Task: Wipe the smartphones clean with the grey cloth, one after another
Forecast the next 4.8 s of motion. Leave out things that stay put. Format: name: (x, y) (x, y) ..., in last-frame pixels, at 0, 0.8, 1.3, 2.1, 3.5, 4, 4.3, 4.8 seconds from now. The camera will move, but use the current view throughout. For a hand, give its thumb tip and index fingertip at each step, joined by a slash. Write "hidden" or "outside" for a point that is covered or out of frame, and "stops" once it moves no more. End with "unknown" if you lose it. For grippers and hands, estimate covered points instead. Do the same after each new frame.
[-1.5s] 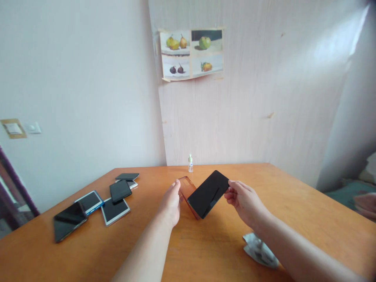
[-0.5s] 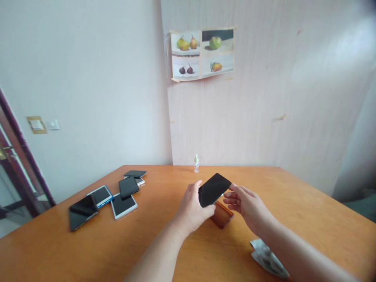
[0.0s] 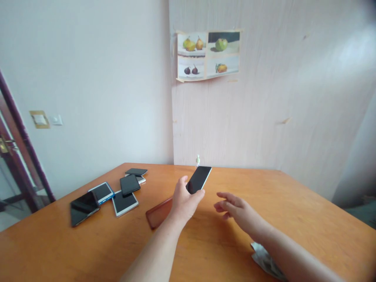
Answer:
black smartphone with teal back: (198, 181) (207, 204) (205, 209) (205, 209) (204, 233) (204, 234) (207, 237) (203, 240)
translucent brown phone case: (162, 211) (162, 211) (163, 210) (155, 202) stops
grey cloth: (267, 262) (267, 262) (267, 262) (267, 262) (267, 262) (264, 257) (259, 246) (231, 197)
left hand: (202, 190)/(187, 177) (209, 219)/(202, 205) (181, 210)/(185, 204) (198, 197)/(192, 191) (204, 259)/(192, 225) (202, 265)/(193, 227) (198, 230)/(189, 216) (182, 199)/(175, 194)
right hand: (221, 202)/(217, 195) (234, 192)/(232, 189) (237, 191)/(235, 187) (246, 184)/(243, 187) (280, 235)/(277, 241) (261, 252)/(260, 247) (256, 237)/(259, 245) (232, 198)/(227, 198)

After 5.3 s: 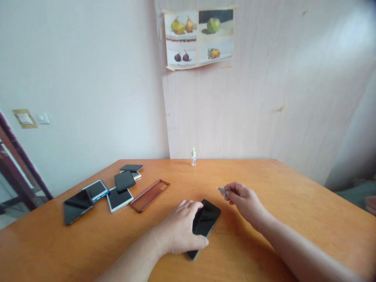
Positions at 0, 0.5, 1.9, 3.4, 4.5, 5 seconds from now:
black smartphone with teal back: (201, 227) (203, 211) (210, 207) (208, 211) stops
grey cloth: (224, 193) (224, 195) (195, 208) (219, 196) (224, 200) (224, 201)
left hand: (205, 244)/(205, 209) (205, 238)/(196, 197) (201, 232)/(196, 197) (201, 232)/(197, 199) (197, 228)/(196, 200) (195, 225)/(196, 201)
right hand: (227, 193)/(224, 192) (225, 189)/(226, 191) (206, 222)/(197, 209) (219, 217)/(217, 200) (222, 217)/(219, 204) (222, 218)/(218, 206)

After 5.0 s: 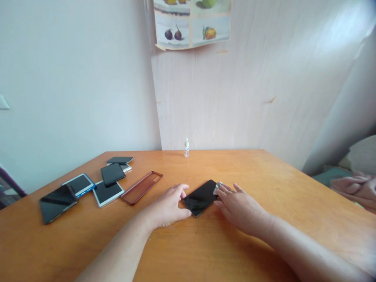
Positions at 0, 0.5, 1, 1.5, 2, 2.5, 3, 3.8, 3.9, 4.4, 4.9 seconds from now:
grey cloth: (218, 189) (212, 188) (200, 193) (199, 189) (197, 191) (191, 198) (187, 208) (209, 182) (205, 185) (209, 184) (210, 182)
left hand: (190, 213)/(190, 190) (188, 211)/(189, 190) (185, 211)/(189, 190) (184, 210)/(189, 188) (184, 208)/(188, 187) (180, 203)/(186, 186) (179, 202)/(185, 187) (179, 201)/(186, 187) stops
right hand: (216, 205)/(211, 194) (212, 204)/(207, 192) (204, 209)/(196, 196) (201, 203)/(197, 187) (199, 208)/(195, 190) (196, 217)/(190, 194) (194, 233)/(186, 199) (204, 198)/(203, 183) (203, 203)/(201, 185) (205, 197)/(205, 183) (205, 197)/(204, 183)

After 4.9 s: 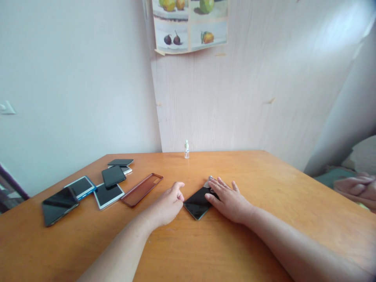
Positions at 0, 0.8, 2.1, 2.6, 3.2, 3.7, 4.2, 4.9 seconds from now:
grey cloth: (210, 184) (189, 206) (207, 203) (192, 221) (193, 215) (186, 208) (185, 206) (194, 194)
right hand: (205, 199)/(204, 184) (197, 237)/(187, 204) (205, 236)/(203, 205) (203, 263)/(189, 219) (201, 242)/(191, 211) (196, 227)/(186, 206) (195, 221)/(186, 204) (199, 213)/(193, 195)

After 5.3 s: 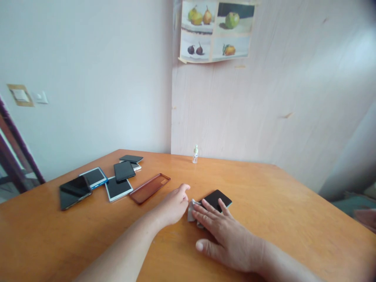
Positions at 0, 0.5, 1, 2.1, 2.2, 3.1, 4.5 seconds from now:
grey cloth: (194, 212) (198, 207) (215, 196) (225, 202) (220, 204) (205, 203) (208, 201)
right hand: (202, 242)/(193, 209) (204, 237)/(197, 205) (212, 217)/(211, 195) (217, 219)/(220, 203) (214, 229)/(215, 204) (209, 226)/(203, 203) (209, 223)/(205, 199)

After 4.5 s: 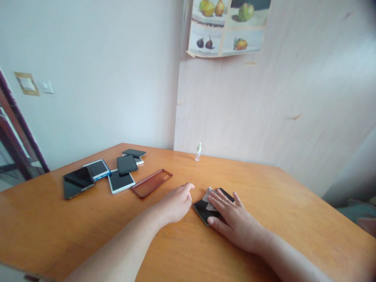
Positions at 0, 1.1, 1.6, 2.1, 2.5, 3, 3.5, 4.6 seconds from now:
black smartphone with teal back: (213, 206) (213, 206) (215, 204) (217, 204) (220, 208) (220, 206) (220, 203) (219, 197)
grey cloth: (210, 198) (227, 201) (223, 200) (234, 199) (230, 199) (233, 195) (234, 194) (236, 186)
left hand: (190, 194)/(196, 189) (192, 197)/(197, 193) (204, 212)/(206, 204) (206, 221)/(205, 200) (211, 226)/(207, 201) (211, 225)/(208, 201) (210, 220)/(210, 199) (206, 200)/(203, 207)
right hand: (210, 220)/(207, 196) (221, 220)/(222, 201) (228, 212)/(218, 205) (237, 195)/(234, 191) (232, 197)/(228, 196) (234, 196)/(230, 195) (232, 191)/(230, 191) (236, 186)/(229, 184)

